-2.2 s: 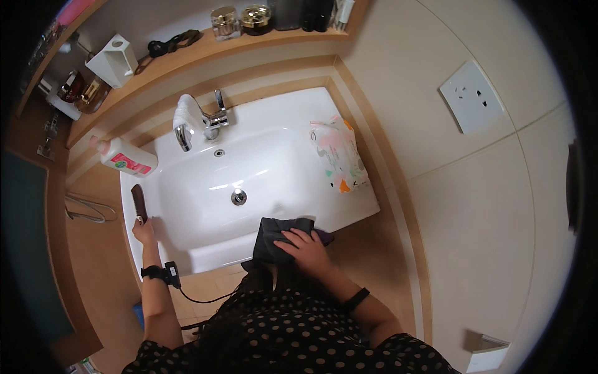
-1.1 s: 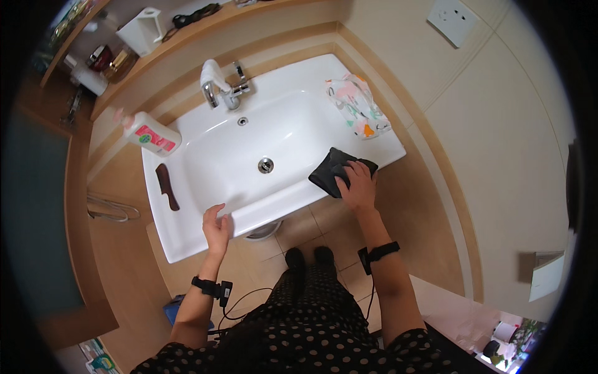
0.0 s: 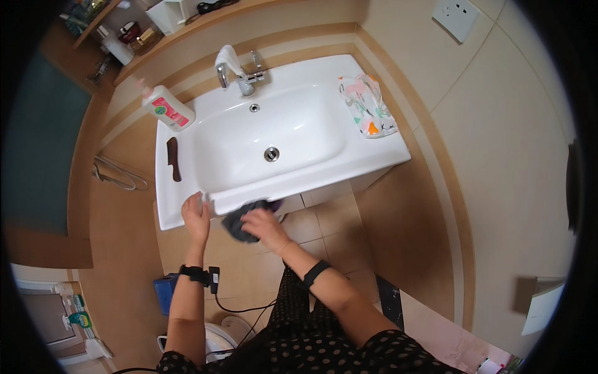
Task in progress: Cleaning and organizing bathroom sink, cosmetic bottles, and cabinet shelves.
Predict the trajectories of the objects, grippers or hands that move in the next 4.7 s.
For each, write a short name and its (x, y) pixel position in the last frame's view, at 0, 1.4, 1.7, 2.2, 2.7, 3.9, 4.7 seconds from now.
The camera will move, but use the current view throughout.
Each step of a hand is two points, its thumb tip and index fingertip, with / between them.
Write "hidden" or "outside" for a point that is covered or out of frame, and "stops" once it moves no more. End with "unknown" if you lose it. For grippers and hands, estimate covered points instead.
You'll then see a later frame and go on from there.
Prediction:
dark gray and purple cleaning cloth: (249, 220) (296, 187) (373, 169) (366, 168) (333, 178) (358, 167) (359, 176)
left hand: (207, 204)/(202, 193) (196, 193)/(198, 186) (196, 190)/(197, 185) (194, 190)/(195, 184) (192, 190)/(192, 184) (237, 179)/(229, 167) (235, 180)/(228, 168)
right hand: (258, 228)/(252, 222) (297, 193)/(288, 191) (363, 167)/(368, 162) (361, 170)/(364, 166) (336, 182)/(332, 179) (343, 168)/(357, 162) (346, 178)/(361, 173)

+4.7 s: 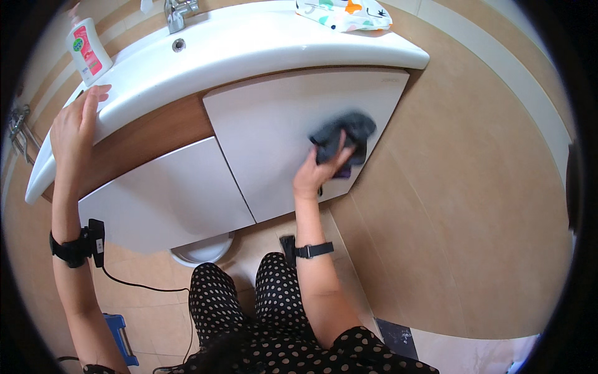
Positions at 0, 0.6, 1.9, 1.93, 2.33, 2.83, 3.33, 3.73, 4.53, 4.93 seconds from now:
dark gray and purple cleaning cloth: (341, 140) (270, 122) (281, 210) (282, 207) (221, 150) (280, 138) (362, 282) (402, 313) (498, 288) (477, 212)
tall white cabinet door: (297, 140) (297, 140) (297, 140) (297, 140) (297, 140) (304, 159) (331, 209) (374, 221) (427, 209) (427, 209)
left hand: (92, 90)/(101, 90) (92, 89)/(101, 90) (109, 80)/(113, 92) (106, 82)/(110, 95) (108, 81)/(110, 100) (109, 82)/(109, 103) (105, 85)/(106, 104) (105, 85)/(109, 101) (97, 88)/(99, 105) (96, 86)/(97, 104)
right hand: (317, 146)/(344, 136) (247, 150)/(279, 123) (295, 196)/(297, 196) (296, 193)/(299, 194) (256, 165)/(229, 137) (242, 148)/(244, 135) (329, 277)/(318, 247) (428, 319)/(430, 288) (523, 297)/(545, 270) (450, 210)/(474, 186)

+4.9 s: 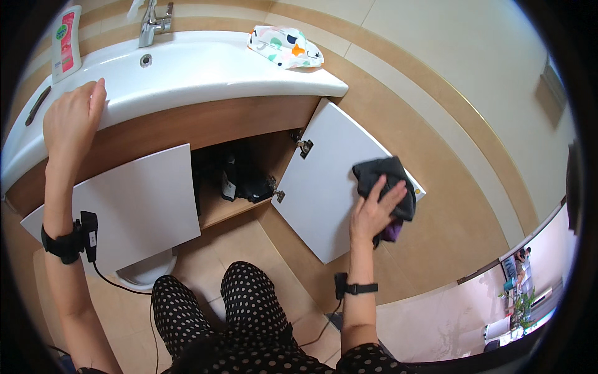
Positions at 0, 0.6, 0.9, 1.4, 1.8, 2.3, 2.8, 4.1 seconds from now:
dark gray and purple cleaning cloth: (385, 192) (381, 187) (350, 156) (187, 134) (190, 131) (201, 135) (171, 123) (383, 163)
left hand: (99, 84)/(88, 103) (101, 86)/(91, 108) (107, 82)/(99, 75) (155, 114)/(173, 83) (160, 98)/(175, 81) (176, 98)/(192, 85) (164, 91)/(178, 73) (150, 98)/(135, 95)
right hand: (363, 195)/(378, 174) (372, 197)/(370, 173) (345, 162)/(336, 142) (199, 133)/(208, 73) (453, 140)/(449, 114) (470, 245)/(480, 221) (362, 330)/(368, 316) (375, 173)/(387, 148)

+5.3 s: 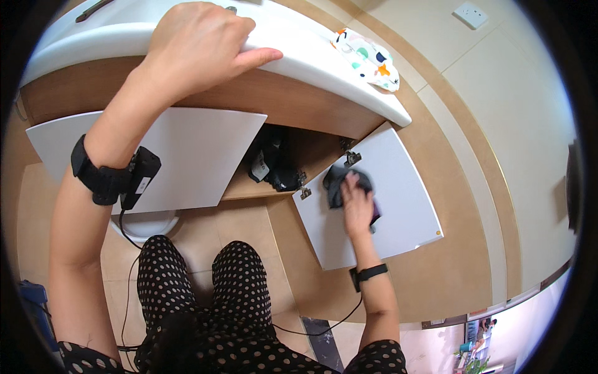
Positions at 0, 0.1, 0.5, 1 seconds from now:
dark gray and purple cleaning cloth: (349, 192) (370, 165) (330, 208) (392, 212)
left hand: (276, 52)/(234, 38) (270, 52)/(230, 37) (257, 51)/(223, 40) (264, 51)/(220, 40)
right hand: (350, 200)/(349, 183) (376, 175)/(375, 157) (329, 215)/(329, 201) (392, 226)/(399, 209)

